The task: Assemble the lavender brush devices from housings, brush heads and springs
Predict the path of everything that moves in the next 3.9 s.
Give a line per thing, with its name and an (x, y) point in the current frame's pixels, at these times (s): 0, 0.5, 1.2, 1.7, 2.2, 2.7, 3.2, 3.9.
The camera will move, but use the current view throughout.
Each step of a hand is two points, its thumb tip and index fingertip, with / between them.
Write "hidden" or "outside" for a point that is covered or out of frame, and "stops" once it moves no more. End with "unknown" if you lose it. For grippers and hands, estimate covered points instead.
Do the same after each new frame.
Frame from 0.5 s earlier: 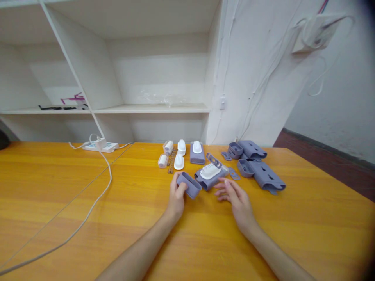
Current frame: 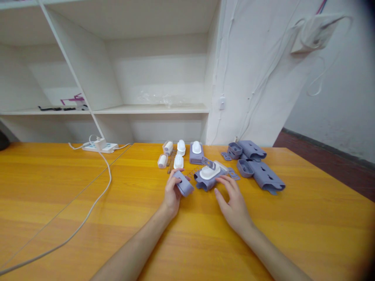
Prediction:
lavender end cap with spring: (184, 184) (178, 182) (166, 185) (163, 184) (167, 183) (180, 188) (182, 188) (171, 180)
left hand: (181, 179)/(182, 170) (176, 176)/(179, 172) (171, 173)/(177, 177) (166, 170)/(170, 173) (168, 170)/(173, 172) (181, 176)/(180, 176) (184, 174)/(183, 176) (172, 166)/(173, 168)
right hand: (218, 190)/(215, 180) (216, 192)/(213, 180) (221, 188)/(221, 171) stops

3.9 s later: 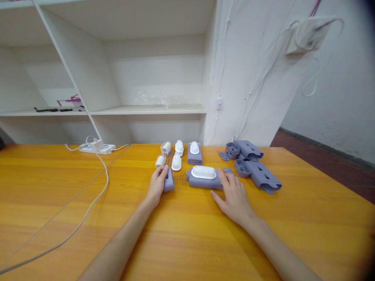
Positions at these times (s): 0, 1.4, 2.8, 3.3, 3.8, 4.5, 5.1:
lavender end cap with spring: (169, 181) (180, 180) (180, 182) (182, 183) hidden hidden hidden
lavender housing with white brush head: (204, 177) (204, 186) (204, 187) (203, 188) (202, 187) (207, 192) (197, 182)
left hand: (169, 166)/(171, 169) (179, 172)/(177, 170) (185, 177)/(181, 171) (198, 199)/(185, 170) (199, 197)/(183, 169) (194, 183)/(192, 184) (173, 170)/(183, 175)
right hand: (216, 190)/(217, 173) (215, 197)/(214, 177) (214, 200)/(211, 178) (215, 200)/(211, 179) (213, 200)/(212, 179) (227, 183)/(224, 172) (215, 193)/(214, 180)

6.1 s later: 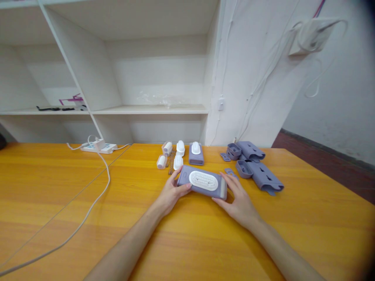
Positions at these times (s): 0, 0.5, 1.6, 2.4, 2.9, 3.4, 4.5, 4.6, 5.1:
lavender housing with white brush head: (203, 183) (198, 185) (201, 183) (207, 184) (209, 180) (214, 180) (209, 156) stops
left hand: (190, 184)/(184, 167) (185, 175)/(184, 171) (189, 179)/(182, 173) (204, 195)/(201, 187) (204, 197)/(210, 187) (208, 205)/(212, 186) (212, 213)/(211, 190) (212, 213)/(211, 190) (212, 211)/(212, 198)
right hand: (217, 196)/(220, 173) (214, 206)/(212, 179) (216, 193)/(216, 177) (209, 203)/(213, 184) (211, 201)/(207, 187) (216, 200)/(211, 191) (218, 173)/(212, 162) (217, 172)/(212, 161) (214, 189)/(210, 176)

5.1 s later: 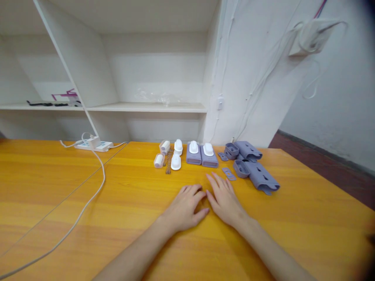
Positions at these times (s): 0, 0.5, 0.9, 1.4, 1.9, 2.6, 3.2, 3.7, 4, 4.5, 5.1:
lavender slotted housing: (261, 177) (261, 177) (261, 177) (260, 174) (265, 177) (202, 190) (201, 191) (200, 188) stops
left hand: (210, 211)/(211, 198) (210, 211)/(211, 198) (210, 211)/(211, 199) (209, 212)/(209, 199) (209, 212)/(209, 199) (207, 204)/(193, 171) (206, 205)/(197, 180) (202, 200)/(197, 178) (200, 196)/(194, 176) (172, 173)/(169, 167) (164, 173)/(158, 169)
right hand: (212, 189)/(208, 176) (212, 199)/(207, 189) (213, 198)/(207, 189) (251, 179)/(260, 171) (261, 178)/(280, 178) (212, 202)/(208, 184) (211, 201)/(207, 182) (212, 195)/(211, 179) (229, 183)/(228, 175) (225, 186)/(223, 177) (224, 187)/(222, 177)

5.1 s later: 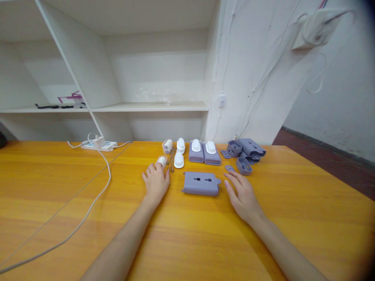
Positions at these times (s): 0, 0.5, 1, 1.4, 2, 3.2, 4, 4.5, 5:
lavender slotted housing: (201, 183) (201, 183) (201, 183) (203, 185) (207, 194) (205, 195) (200, 196) stops
white lint roller: (161, 162) (171, 158) (210, 188) (231, 180) (229, 186) (228, 185) (232, 187) (232, 191) (230, 189)
clear plastic roller cover: (161, 162) (171, 158) (210, 189) (231, 181) (228, 186) (227, 185) (231, 187) (231, 192) (229, 191)
left hand: (167, 171)/(161, 167) (170, 168)/(170, 166) (200, 194)/(205, 191) (201, 194)/(200, 176) (212, 219)/(209, 189) (214, 227)/(205, 194) (218, 222)/(202, 193) (217, 220)/(202, 192) (217, 218)/(202, 192)
right hand: (226, 184)/(224, 174) (227, 185)/(229, 167) (218, 195)/(213, 180) (230, 183)/(231, 176) (226, 188)/(226, 176) (224, 187)/(226, 174) (227, 183)/(227, 181) (231, 182)/(231, 181) (228, 182)/(227, 181)

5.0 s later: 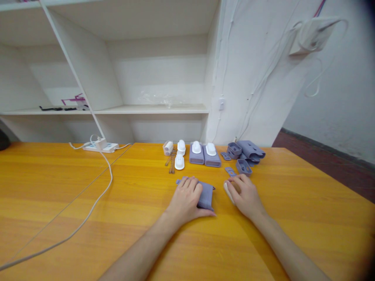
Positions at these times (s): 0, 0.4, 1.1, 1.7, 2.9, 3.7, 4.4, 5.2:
white lint roller: (230, 190) (232, 185) (235, 180) (218, 191) (215, 192) stops
clear plastic roller cover: (229, 192) (230, 188) (230, 186) (239, 186) stops
left hand: (217, 219)/(203, 193) (217, 218)/(203, 192) (215, 209)/(201, 187) (212, 204)/(203, 182) (213, 208)/(203, 181) (210, 205)/(202, 177) (212, 205)/(202, 176) (207, 201)/(200, 176)
right hand: (228, 183)/(227, 182) (227, 183)/(233, 179) (233, 183)/(231, 177) (218, 186)/(218, 180) (213, 188)/(211, 178) (206, 203)/(211, 180) (208, 205)/(211, 179) (207, 202)/(211, 178)

